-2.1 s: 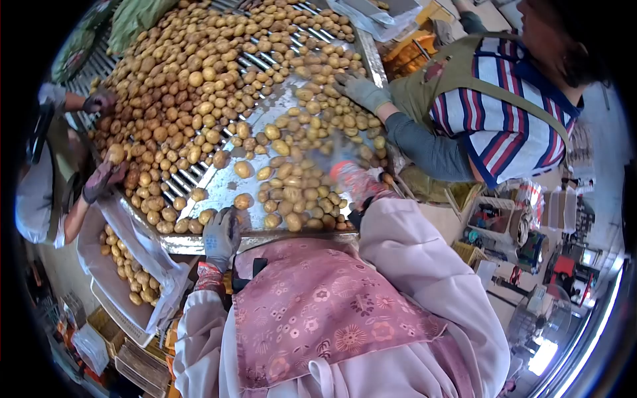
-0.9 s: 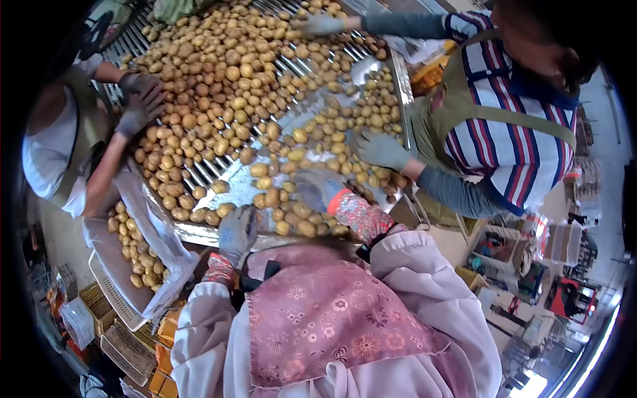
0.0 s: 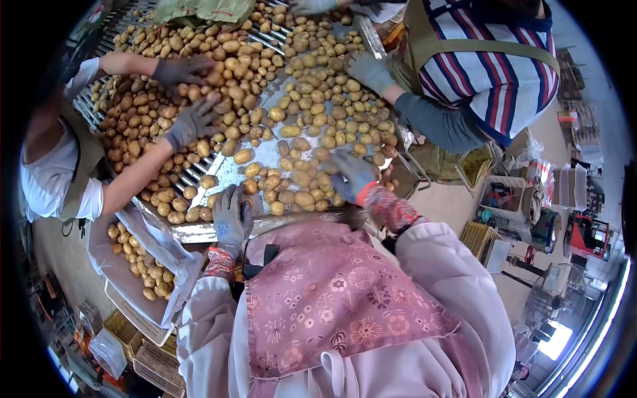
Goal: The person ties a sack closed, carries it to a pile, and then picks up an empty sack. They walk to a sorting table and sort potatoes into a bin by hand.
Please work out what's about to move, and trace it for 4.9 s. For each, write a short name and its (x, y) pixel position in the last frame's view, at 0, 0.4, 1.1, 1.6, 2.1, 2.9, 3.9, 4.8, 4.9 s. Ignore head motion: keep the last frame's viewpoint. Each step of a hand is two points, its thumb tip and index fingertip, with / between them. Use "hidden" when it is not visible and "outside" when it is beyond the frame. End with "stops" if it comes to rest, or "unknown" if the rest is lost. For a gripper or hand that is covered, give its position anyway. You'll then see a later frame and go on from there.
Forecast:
small potato: hidden hidden hidden hidden hidden (287, 186) (107, 338) hidden hidden
left hand: (247, 202)/(239, 186) (206, 193)/(182, 183) (283, 191)/(276, 161) (283, 191)/(275, 162) (284, 193)/(272, 164) (295, 197)/(282, 169) (122, 326)/(113, 296) (309, 197)/(306, 162) (310, 196)/(310, 164)
right hand: (336, 176)/(333, 157) (362, 168)/(362, 167) (326, 125)/(340, 112) (333, 137)/(328, 120) (328, 149)/(316, 141) (294, 184)/(279, 178) (308, 170)/(300, 164) (358, 162)/(360, 153) (344, 154)/(348, 138)

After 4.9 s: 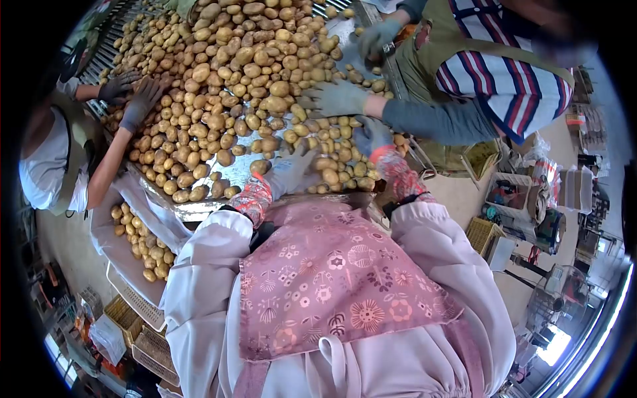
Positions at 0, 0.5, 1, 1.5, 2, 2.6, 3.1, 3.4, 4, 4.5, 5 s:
handful of potatoes: hidden hidden hidden (269, 153) (286, 171) (224, 185) hidden hidden hidden hidden hidden
left hand: (315, 177)/(316, 145) (284, 116)/(279, 89) (305, 157)/(300, 138) (263, 142)/(271, 126) (281, 169)/(279, 151) (213, 181)/(212, 161) (149, 232)/(142, 232) (209, 129)/(184, 121) (223, 74)/(203, 52) (269, 146)/(255, 115) (267, 154)/(254, 128)
right hand: (351, 137)/(356, 121) (366, 180)/(373, 157) (364, 172)/(359, 158) (347, 169)/(359, 146) (292, 159)/(281, 149) (275, 157)/(263, 146) (351, 150)/(349, 138) (264, 70)/(264, 56) (217, 64)/(209, 49) (264, 140)/(260, 115) (281, 140)/(285, 122)

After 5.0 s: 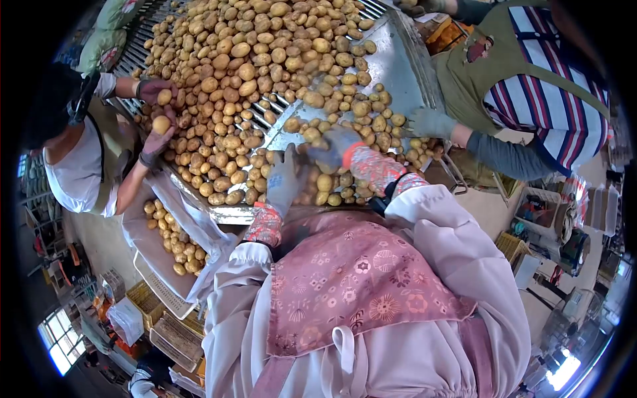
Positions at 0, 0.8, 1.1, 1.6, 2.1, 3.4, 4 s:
handful of potatoes: hidden hidden (340, 135) (322, 177) (321, 183) hidden hidden
handful of potatoes: hidden hidden hidden hidden hidden (387, 178) (346, 159)
left hand: (305, 166)/(293, 141) (314, 151)/(300, 136) (303, 143)/(295, 135) (311, 169)/(325, 153) (315, 165)/(325, 150) (341, 170)/(343, 157) (271, 164)/(305, 150)
right hand: (319, 153)/(323, 134) (302, 132)/(306, 113) (329, 114)/(324, 115) (328, 199)/(313, 177) (325, 214)/(311, 187) (406, 156)/(385, 151) (335, 156)/(332, 125)

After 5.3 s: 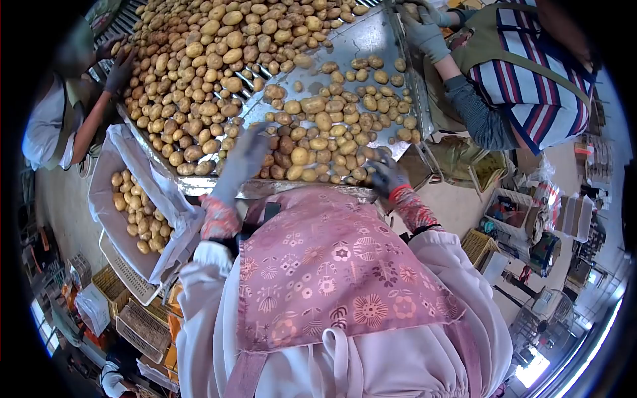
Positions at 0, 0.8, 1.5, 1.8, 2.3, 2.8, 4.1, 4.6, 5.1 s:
handful of potatoes: hidden hidden hidden hidden hidden hidden (303, 159) (215, 177) hidden
left hand: (264, 142)/(267, 126) (289, 160)/(288, 137) (235, 92)/(218, 82) (262, 138)/(260, 115) (238, 60)/(247, 27) (251, 63)/(244, 39) (321, 165)/(311, 124) (203, 180)/(204, 144) (151, 187)/(140, 191)
right hand: (376, 171)/(371, 161) (343, 120)/(341, 101) (364, 153)/(373, 133) (361, 142)/(373, 123) (362, 147)/(373, 127) (361, 147)/(372, 126) (315, 123)/(307, 131) (277, 132)/(276, 122) (321, 147)/(318, 135)

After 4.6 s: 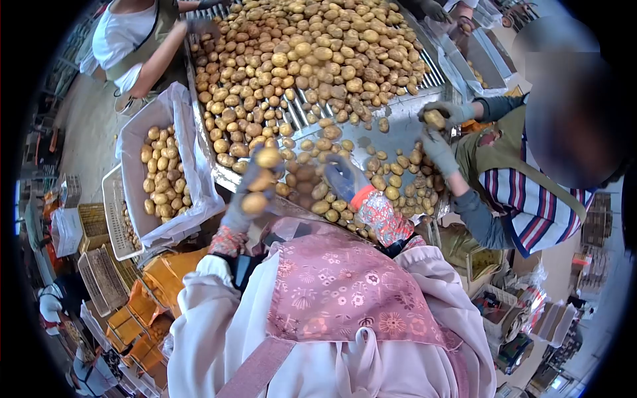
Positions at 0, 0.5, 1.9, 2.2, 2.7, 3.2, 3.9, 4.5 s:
left hand: (250, 177)/(263, 147) (191, 158)/(178, 155) (337, 207)/(341, 189) (272, 163)/(265, 145) (259, 154)/(253, 141) (258, 151)/(251, 141) (259, 152)/(252, 143) (261, 154)/(256, 146)
right hand: (325, 167)/(326, 158) (350, 195)/(351, 184) (341, 197)/(345, 181) (389, 231)/(395, 214) (331, 159)/(327, 148) (326, 58)/(343, 43) (276, 71)/(285, 55) (337, 166)/(347, 148)

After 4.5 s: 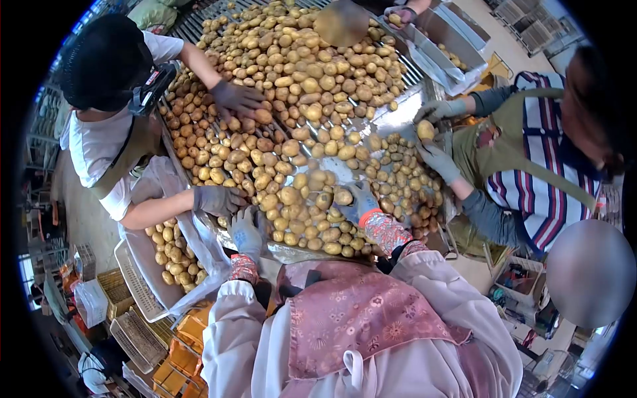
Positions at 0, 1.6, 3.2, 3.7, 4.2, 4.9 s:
oblong potato: hidden hidden hidden (347, 231) (271, 254) hidden
left hand: (259, 212)/(251, 205) (275, 217)/(299, 209) (364, 246)/(369, 234) (353, 237)/(353, 226) (266, 232)/(273, 222) (351, 233)/(338, 227)
right hand: (336, 204)/(342, 183) (354, 207)/(364, 203) (397, 258)/(394, 249) (408, 240)/(408, 233) (410, 196)/(415, 188) (397, 218)/(396, 219)

